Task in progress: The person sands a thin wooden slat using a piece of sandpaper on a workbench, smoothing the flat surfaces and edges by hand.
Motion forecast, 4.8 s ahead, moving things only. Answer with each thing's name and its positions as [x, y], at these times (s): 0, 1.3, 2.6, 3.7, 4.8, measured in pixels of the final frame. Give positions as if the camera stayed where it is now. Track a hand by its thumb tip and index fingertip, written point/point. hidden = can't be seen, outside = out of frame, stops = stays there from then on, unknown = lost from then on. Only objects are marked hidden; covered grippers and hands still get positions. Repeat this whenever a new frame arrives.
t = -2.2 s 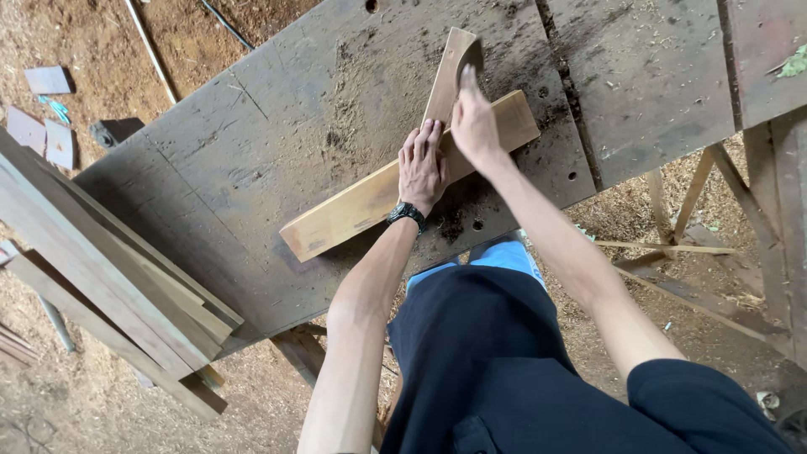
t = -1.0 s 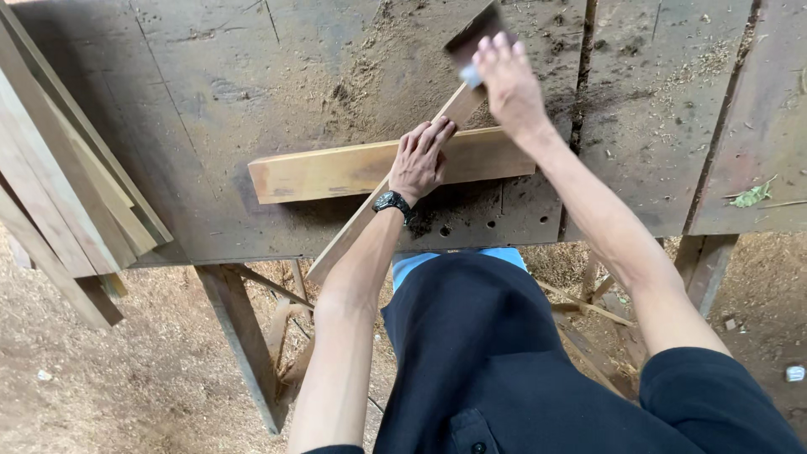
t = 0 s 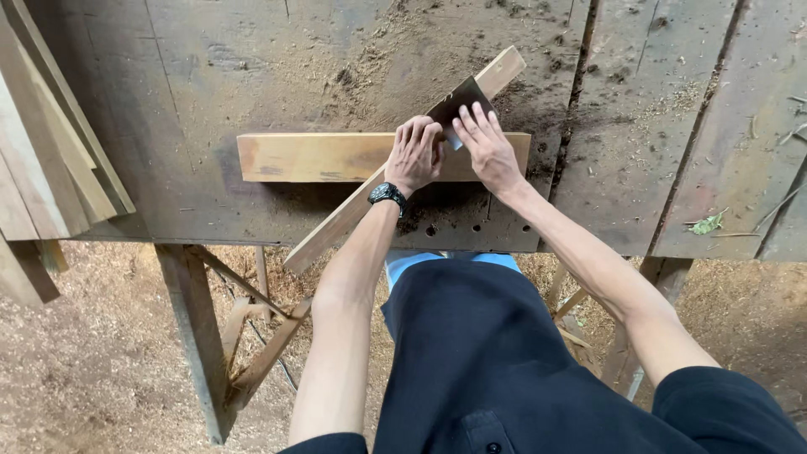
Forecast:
thin wooden slat: [403, 159] [398, 156] [394, 156] [383, 148] [385, 147]
dark sandpaper piece: [462, 108] [456, 106] [458, 77] [362, 159] [384, 158]
left hand: [439, 148]/[438, 129] [388, 181]/[389, 156] [369, 199]/[359, 165] [317, 236]/[307, 207] [313, 239]/[301, 212]
right hand: [481, 126]/[464, 109] [450, 137]/[454, 112] [455, 109]/[456, 86] [373, 186]/[371, 163] [429, 129]/[429, 112]

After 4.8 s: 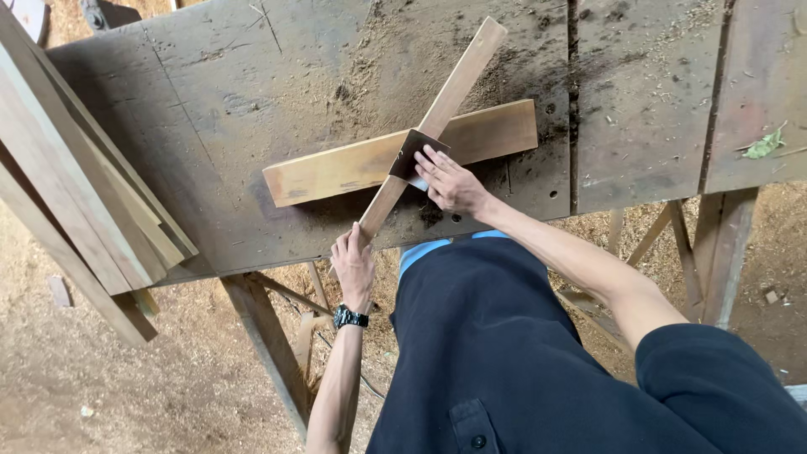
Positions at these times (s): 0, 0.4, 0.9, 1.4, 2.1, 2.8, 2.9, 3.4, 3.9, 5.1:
thin wooden slat: [417, 146] [422, 139] [404, 160] [402, 171] [402, 159] [396, 165] [396, 168] [405, 156] [414, 144] [407, 131]
dark sandpaper piece: [417, 156] [451, 81] [454, 83] [428, 120] [402, 152] [385, 174] [421, 117] [421, 128] [432, 99] [402, 112]
right hand: [455, 118]/[451, 102] [453, 120]/[450, 95] [453, 112]/[452, 94] [443, 137]/[427, 135] [410, 181]/[395, 164] [410, 197]/[401, 188] [425, 159]/[415, 148] [417, 165]/[410, 149] [430, 150]/[420, 130] [409, 141]/[412, 133]

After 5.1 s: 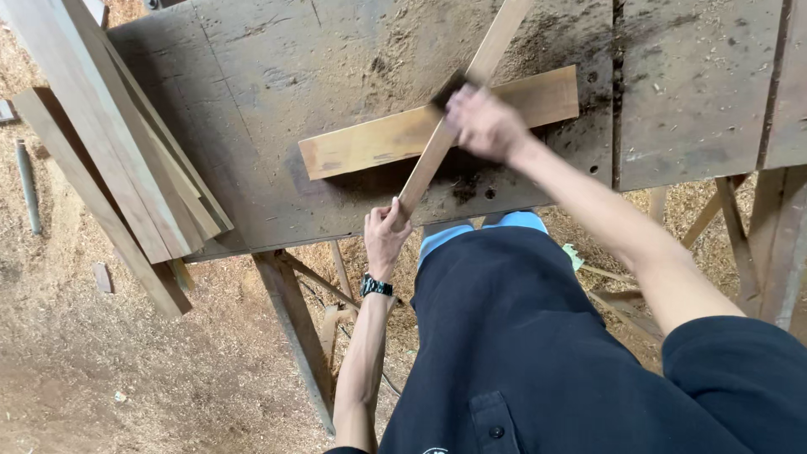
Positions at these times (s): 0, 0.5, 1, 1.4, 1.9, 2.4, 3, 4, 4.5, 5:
thin wooden slat: [455, 116] [466, 122] [455, 148] [454, 140] [460, 129] [454, 135] [441, 141] [454, 132] [462, 136] [471, 142]
dark sandpaper piece: [453, 95] [512, 52] [471, 108] [427, 189] [440, 154] [459, 106] [450, 116] [502, 76] [464, 118] [458, 159]
left hand: [410, 226]/[396, 200] [407, 241]/[388, 220] [410, 247]/[392, 226] [409, 244]/[391, 222] [400, 251]/[384, 231] [398, 247]/[383, 229] [405, 244]/[390, 226] [398, 259]/[383, 240] [399, 259]/[384, 238] [401, 256]/[388, 234]
right hand: [458, 124]/[461, 116] [500, 81]/[500, 59] [471, 137]/[478, 136] [438, 215]/[425, 201] [452, 186]/[440, 169] [458, 141]/[458, 122] [447, 154]/[444, 146] [500, 106]/[487, 77] [470, 136]/[469, 132] [487, 141]/[482, 133]

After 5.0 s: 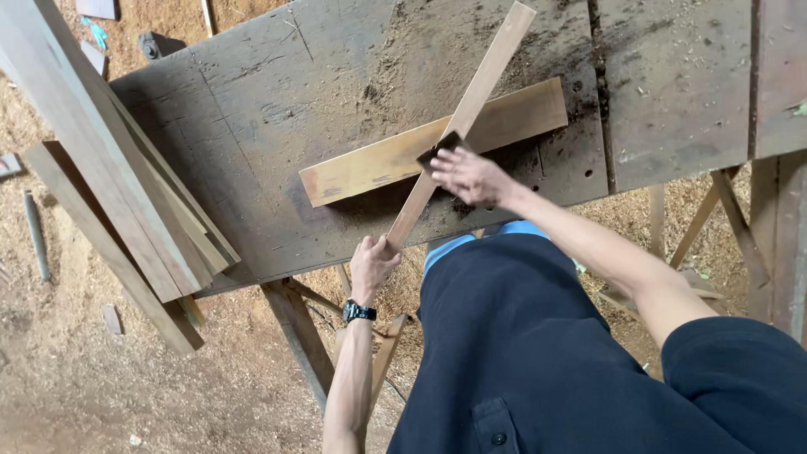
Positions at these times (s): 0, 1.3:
thin wooden slat: [454, 135] [433, 134]
dark sandpaper piece: [443, 153] [524, 82]
left hand: [398, 256]/[384, 235] [348, 209]/[334, 185]
right hand: [469, 131]/[463, 124] [507, 112]/[503, 92]

